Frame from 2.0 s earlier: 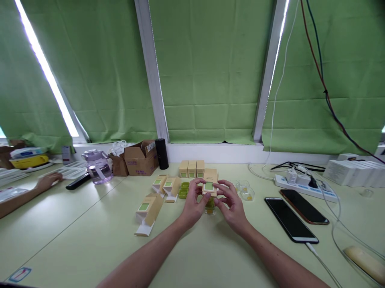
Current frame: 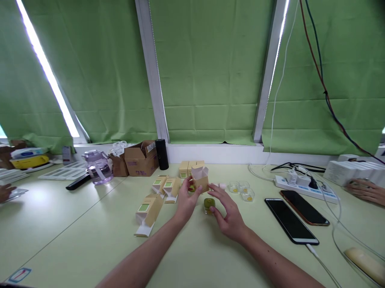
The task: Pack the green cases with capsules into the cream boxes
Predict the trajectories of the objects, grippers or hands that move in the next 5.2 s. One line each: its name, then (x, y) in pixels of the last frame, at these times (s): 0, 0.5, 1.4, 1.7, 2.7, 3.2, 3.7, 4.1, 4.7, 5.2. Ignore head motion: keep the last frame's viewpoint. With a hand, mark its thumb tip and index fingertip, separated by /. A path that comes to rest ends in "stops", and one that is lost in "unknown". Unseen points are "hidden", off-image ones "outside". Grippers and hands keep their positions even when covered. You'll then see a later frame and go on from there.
cream cardboard box: (200, 178) (202, 187) (209, 201) (209, 202) (213, 207) stops
clear case with green lid: (209, 206) (216, 202) (221, 198) (221, 197) (217, 188) (219, 186) (217, 193) (216, 195) (213, 199) (213, 201)
left hand: (202, 185)/(195, 176) (202, 197)/(199, 186) (204, 193)/(207, 192) (203, 190)/(206, 186) (205, 201)/(209, 186) stops
right hand: (213, 208)/(207, 193) (219, 207)/(215, 198) (224, 204)/(220, 195) (224, 204)/(221, 195) (222, 195)/(221, 181) (223, 192)/(222, 181) (220, 198)/(217, 186) (219, 201)/(216, 192) (217, 200)/(215, 199) (216, 198)/(215, 201)

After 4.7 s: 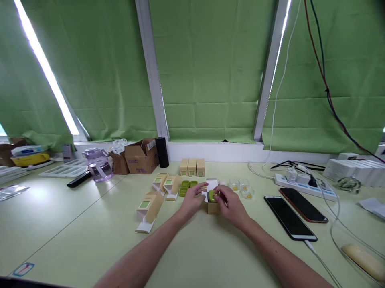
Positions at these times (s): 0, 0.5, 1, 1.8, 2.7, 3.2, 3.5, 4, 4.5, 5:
left hand: (205, 198)/(209, 185) (205, 198)/(209, 185) (205, 198)/(209, 185) (202, 194)/(209, 185) (206, 195)/(208, 186) (209, 194)/(208, 186) stops
right hand: (217, 197)/(214, 196) (216, 195)/(214, 199) (216, 195)/(213, 199) (227, 190)/(221, 188) (227, 191)/(222, 185) (226, 192)/(222, 186) (225, 192)/(221, 186) (225, 192)/(221, 185) (224, 191)/(221, 185) (221, 191)/(220, 186)

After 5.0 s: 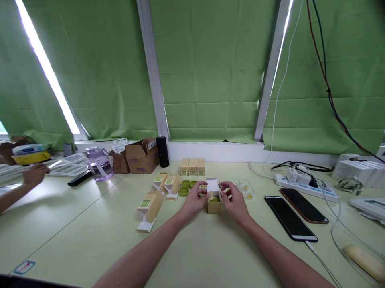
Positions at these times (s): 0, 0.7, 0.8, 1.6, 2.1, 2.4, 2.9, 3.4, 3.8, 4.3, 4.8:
right hand: (221, 191)/(220, 186) (218, 194)/(218, 187) (218, 194)/(217, 187) (216, 196)/(221, 182) (216, 196)/(217, 185) (216, 196)/(216, 188) (216, 196)/(216, 192) (217, 196)/(217, 193) (217, 197)/(217, 195) (217, 202)/(217, 200) (217, 203)/(217, 201)

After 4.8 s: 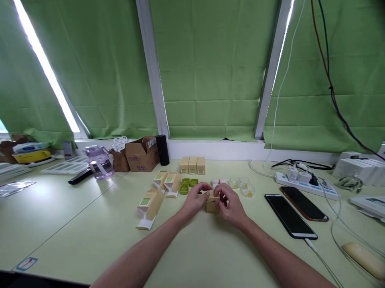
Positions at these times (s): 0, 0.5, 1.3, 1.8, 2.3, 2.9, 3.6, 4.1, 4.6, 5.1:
cream cardboard box: (212, 204) (212, 204) (212, 203) (211, 202) (211, 201) (213, 199) (215, 168) (211, 167) stops
left hand: (210, 193)/(211, 191) (209, 194)/(211, 190) (209, 197)/(211, 190) (207, 190)/(207, 190) (202, 194)/(205, 188) (210, 196)/(211, 183) (214, 170)/(219, 159) (214, 172)/(218, 165) (221, 178)/(220, 171) (221, 172)/(216, 164)
right hand: (217, 201)/(217, 199) (218, 202)/(217, 199) (217, 200)/(217, 202) (223, 198)/(220, 193) (220, 203)/(217, 192) (227, 201)/(224, 202) (223, 201)/(223, 202) stops

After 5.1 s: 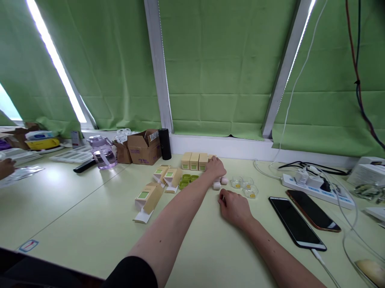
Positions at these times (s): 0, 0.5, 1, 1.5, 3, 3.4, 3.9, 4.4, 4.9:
green case lid: (182, 186) (182, 186) (184, 185) (185, 185) (202, 192) (207, 194) stops
left hand: (223, 170)/(219, 161) (225, 169)/(218, 158) (205, 170)/(209, 169) (181, 188)/(181, 188) (191, 200)/(197, 201) (199, 200)/(203, 203) (198, 195)/(206, 186) (201, 194)/(207, 186) (201, 190)/(203, 188)
right hand: (223, 200)/(222, 200) (223, 201)/(222, 200) (223, 201)/(222, 200) (223, 201)/(222, 201) (214, 200)/(214, 194) (212, 200)/(211, 191) (214, 198)/(213, 187) (215, 198)/(212, 187) (213, 200)/(210, 186)

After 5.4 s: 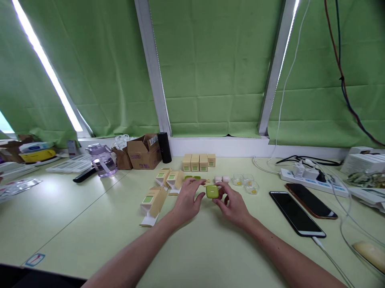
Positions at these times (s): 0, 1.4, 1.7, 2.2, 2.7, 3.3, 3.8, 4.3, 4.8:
green case lid: (212, 191) (199, 181) (199, 182) (203, 184) (207, 188) (209, 191) (211, 193) stops
small gold capsule: hidden hidden (206, 185) (215, 194) (217, 188) (217, 189) (215, 194) stops
left hand: (202, 193)/(207, 183) (202, 187)/(197, 175) (201, 187)/(197, 176) (205, 191)/(201, 178) (207, 196)/(205, 182) (210, 198)/(208, 185) (212, 201)/(210, 187) (214, 203)/(213, 190) (214, 204)/(214, 190)
right hand: (216, 199)/(214, 187) (213, 199)/(205, 191) (213, 194)/(206, 191) (219, 194)/(216, 193) (221, 187)/(218, 189) (218, 191)/(217, 188) (220, 195)/(215, 192) (218, 195)/(213, 194) (218, 194)/(215, 196)

